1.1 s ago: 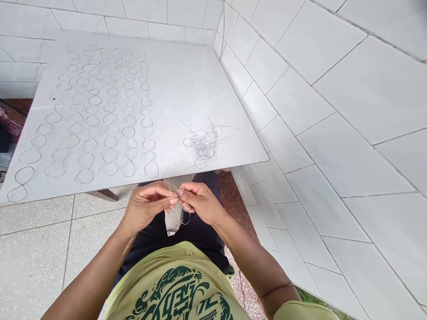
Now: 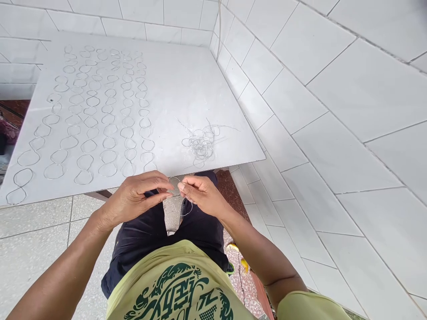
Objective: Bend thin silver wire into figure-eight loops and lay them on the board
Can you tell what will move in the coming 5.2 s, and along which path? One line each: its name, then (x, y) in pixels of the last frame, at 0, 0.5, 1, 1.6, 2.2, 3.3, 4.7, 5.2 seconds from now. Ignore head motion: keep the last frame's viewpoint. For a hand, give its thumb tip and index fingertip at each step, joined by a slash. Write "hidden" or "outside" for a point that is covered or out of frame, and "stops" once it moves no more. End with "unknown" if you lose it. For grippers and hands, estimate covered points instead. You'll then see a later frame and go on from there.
thin silver wire piece: (180, 196) (178, 192) (179, 189) (178, 187) (179, 186) (170, 99) (149, 59) (150, 59)
left hand: (170, 197)/(178, 192) (169, 198)/(181, 194) (173, 193)/(181, 194) (176, 190)/(179, 188) (176, 194)/(171, 185) (168, 212)/(170, 217) unknown
right hand: (178, 185)/(184, 198) (176, 183)/(191, 195) (178, 184)/(190, 193) (179, 182)/(190, 192) (182, 177)/(194, 190) (170, 99)/(178, 108) (153, 67)/(147, 61) (154, 66)/(148, 58)

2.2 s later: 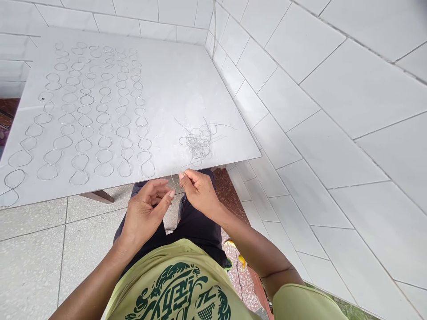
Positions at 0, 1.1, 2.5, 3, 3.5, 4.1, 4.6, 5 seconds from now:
thin silver wire piece: (177, 184) (168, 100) (145, 58) (146, 58) (144, 53) stops
left hand: (174, 193)/(169, 183) (166, 211)/(168, 216) unknown
right hand: (180, 176)/(191, 188) (166, 97)/(174, 106) (149, 65)/(142, 59) (150, 64)/(143, 56) (164, 67)/(162, 65) (225, 121)/(220, 119) (231, 124)/(230, 125) (233, 123)/(233, 121)

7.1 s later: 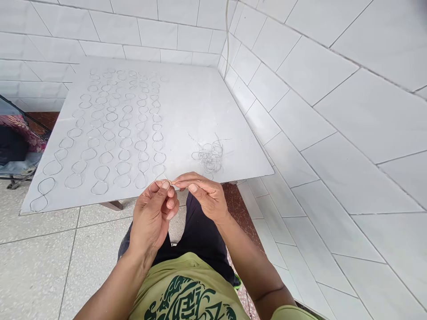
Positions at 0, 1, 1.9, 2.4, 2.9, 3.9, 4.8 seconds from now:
thin silver wire piece: (173, 185) (190, 200) (188, 198) (189, 200) (190, 195) (186, 201) (185, 200)
left hand: (172, 183)/(170, 190) (176, 195)/(173, 201) (179, 191)/(176, 200) (186, 194)/(184, 205) (186, 195)/(186, 204) (182, 200)/(183, 198) (178, 196)/(185, 178)
right hand: (189, 186)/(176, 187) (233, 173)/(198, 189) (214, 184)/(195, 192) (200, 190)/(190, 200) (197, 192)/(188, 196) (190, 196)/(185, 202) (185, 205)/(181, 211)

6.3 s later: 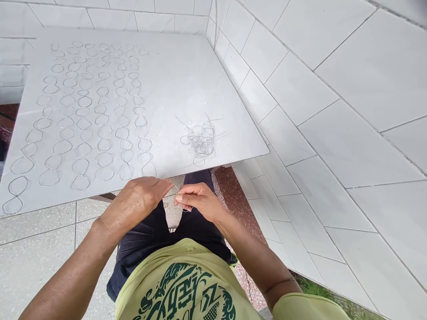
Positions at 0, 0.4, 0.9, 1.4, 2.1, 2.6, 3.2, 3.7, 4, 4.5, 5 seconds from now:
left hand: (161, 190)/(163, 197) (169, 189)/(167, 194) (168, 188)/(168, 186) (169, 186)/(173, 181) (161, 208)/(181, 198) (172, 203)/(176, 205) (172, 199)/(173, 199) (168, 205)/(180, 194) unknown
right hand: (176, 198)/(176, 206) (177, 197)/(177, 205) (181, 196)/(181, 204) (182, 194)/(180, 202) (185, 201)/(184, 209) (181, 199)/(180, 205) (180, 197)/(182, 201) (181, 205)/(183, 199) (183, 207)/(186, 202) (175, 204)/(177, 195) (176, 205)/(175, 192)

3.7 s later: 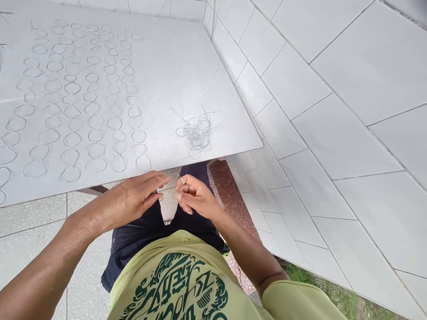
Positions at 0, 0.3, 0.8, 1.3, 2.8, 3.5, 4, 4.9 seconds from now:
right hand: (176, 196)/(178, 190) (177, 198)/(180, 194) (170, 196)/(172, 187) (171, 196)/(169, 184) (179, 180)/(173, 177) (181, 184)/(173, 185) (177, 187)/(172, 191) (181, 180)/(169, 175)

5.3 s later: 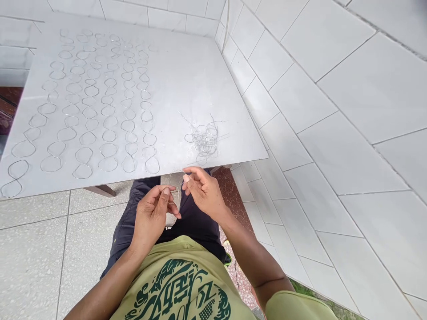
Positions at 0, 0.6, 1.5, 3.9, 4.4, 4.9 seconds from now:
thin silver wire piece: (177, 184) (172, 183) (172, 192) (154, 63) (152, 51) (152, 51)
left hand: (170, 189)/(176, 191) (166, 187)/(171, 180) (170, 190)/(175, 185) unknown
right hand: (185, 180)/(181, 174) (179, 192)/(183, 201) (177, 196)/(183, 206) (158, 63)/(163, 69) (127, 177)/(139, 175) (191, 220)/(196, 223)

